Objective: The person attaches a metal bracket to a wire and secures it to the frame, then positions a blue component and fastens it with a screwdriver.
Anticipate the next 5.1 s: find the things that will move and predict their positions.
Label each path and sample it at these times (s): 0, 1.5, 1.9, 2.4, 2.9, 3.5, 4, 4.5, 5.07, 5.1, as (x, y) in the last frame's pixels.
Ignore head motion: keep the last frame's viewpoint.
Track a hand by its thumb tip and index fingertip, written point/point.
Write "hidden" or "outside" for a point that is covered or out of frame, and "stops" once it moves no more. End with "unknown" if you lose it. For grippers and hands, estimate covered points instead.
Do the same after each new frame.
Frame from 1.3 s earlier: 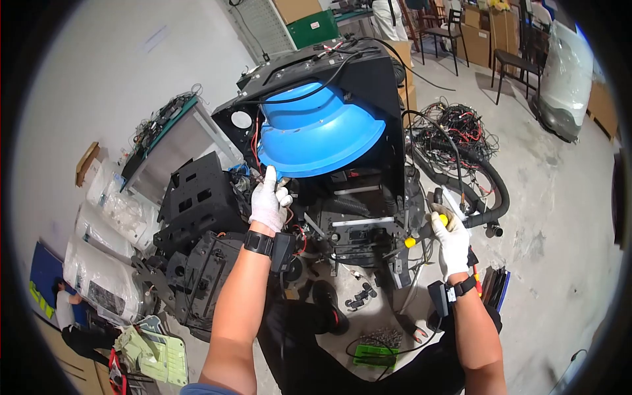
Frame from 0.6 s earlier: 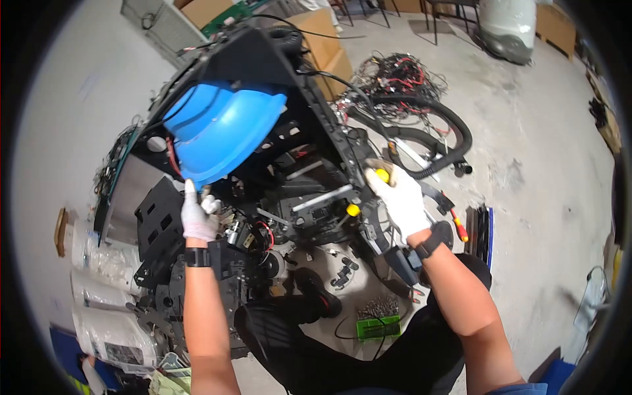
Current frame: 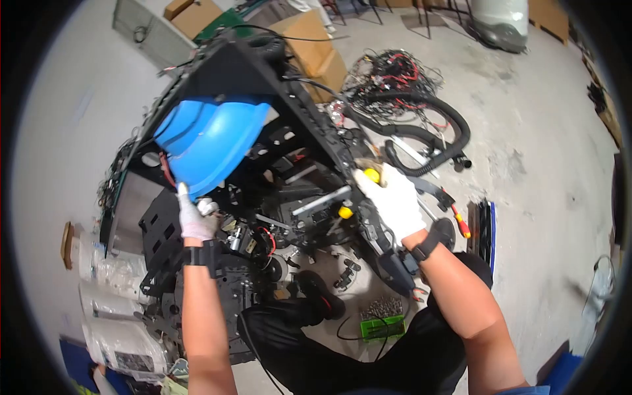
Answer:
yellow and black screwdriver: (349, 208) (347, 244) (359, 245) (354, 233) (343, 239) (304, 245) (238, 218) (213, 212) (148, 163) (147, 163)
left hand: (182, 181)/(194, 190) (187, 178)/(198, 189) (195, 202)/(210, 205) (232, 213)/(242, 209) (225, 212)/(232, 208) (216, 213)/(224, 209) (224, 220)/(233, 215) (233, 214)/(241, 210) (233, 214)/(237, 217) (233, 214)/(237, 217)
right hand: (360, 177)/(368, 171) (360, 211)/(356, 214) (372, 215)/(367, 220) (364, 211)/(362, 218) (353, 230)/(347, 242) (314, 250)/(308, 254) (244, 232)/(250, 238) (209, 218)/(230, 224) (140, 165)/(169, 183) (138, 163)/(166, 182)

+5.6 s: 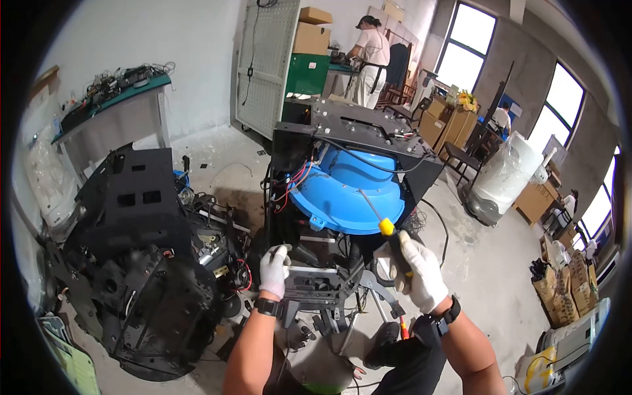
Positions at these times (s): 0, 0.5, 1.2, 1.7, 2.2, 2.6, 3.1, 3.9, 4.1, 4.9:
yellow and black screwdriver: (388, 231) (405, 265) (422, 281) (432, 286) (443, 292) (451, 296) (439, 290) (419, 284) (420, 290) (439, 313)
left hand: (282, 247)/(287, 248) (277, 181)/(272, 177) (261, 132)/(246, 129) unknown
right hand: (410, 235)/(386, 254) (422, 270)/(402, 285) (432, 287)/(422, 295) unknown

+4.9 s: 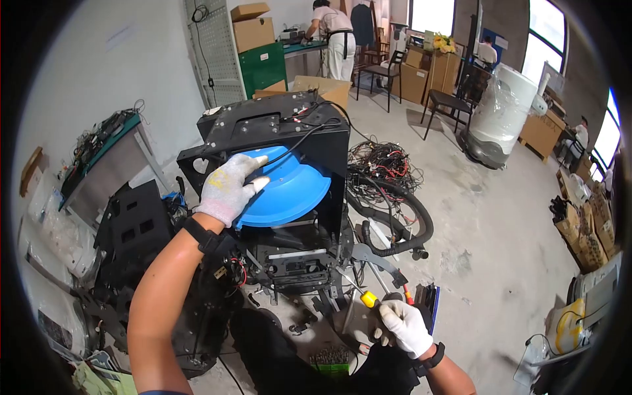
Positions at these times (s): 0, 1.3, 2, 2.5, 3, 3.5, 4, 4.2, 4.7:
yellow and black screwdriver: (371, 301) (361, 305) (312, 278) (303, 283) (305, 294) (311, 289) (308, 287) (308, 289) (313, 289)
left hand: (263, 181)/(263, 158) (262, 217)/(266, 212) (289, 255)/(297, 268) (298, 271)/(309, 270) (306, 283)/(311, 289) (307, 276)/(314, 283) (306, 276)/(309, 283) (308, 278)/(312, 284) (310, 277)/(314, 283)
right hand: (383, 309)/(375, 315) (374, 313)/(364, 320) (326, 283)/(315, 297) (309, 291)/(308, 302) (307, 304)/(306, 309) (311, 301)/(314, 310) (306, 298)/(308, 306) (307, 301)/(305, 306) (313, 299)/(312, 303)

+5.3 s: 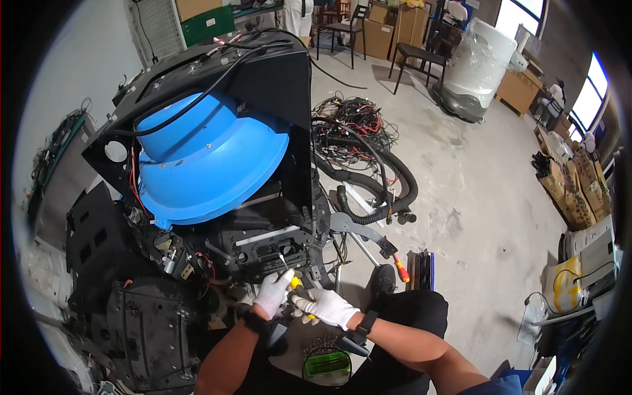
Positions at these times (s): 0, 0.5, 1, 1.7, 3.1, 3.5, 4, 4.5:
yellow and black screwdriver: (296, 284) (297, 286) (291, 288) (286, 299) stops
left hand: (291, 272)/(298, 277) (289, 271)/(300, 279) (288, 283)/(296, 288) (288, 292)/(294, 297) (286, 294)/(290, 299) (282, 291)/(289, 298) (278, 295)/(278, 309) (286, 296)/(290, 307)
right hand: (295, 300)/(300, 306) (295, 301)/(299, 305) (294, 311)/(298, 312) (291, 321)/(301, 322) (290, 321)/(300, 325) (292, 317)/(298, 319) stops

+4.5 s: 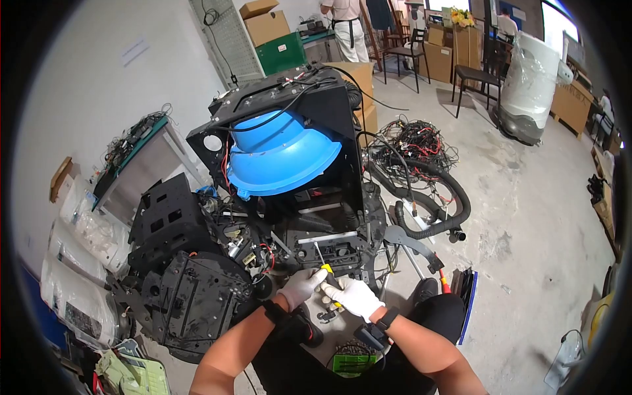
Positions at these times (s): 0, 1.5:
yellow and black screwdriver: (328, 272) (342, 262)
left hand: (326, 272)/(328, 283) (271, 180)/(274, 190)
right hand: (325, 289)/(328, 296) (341, 277)/(348, 286)

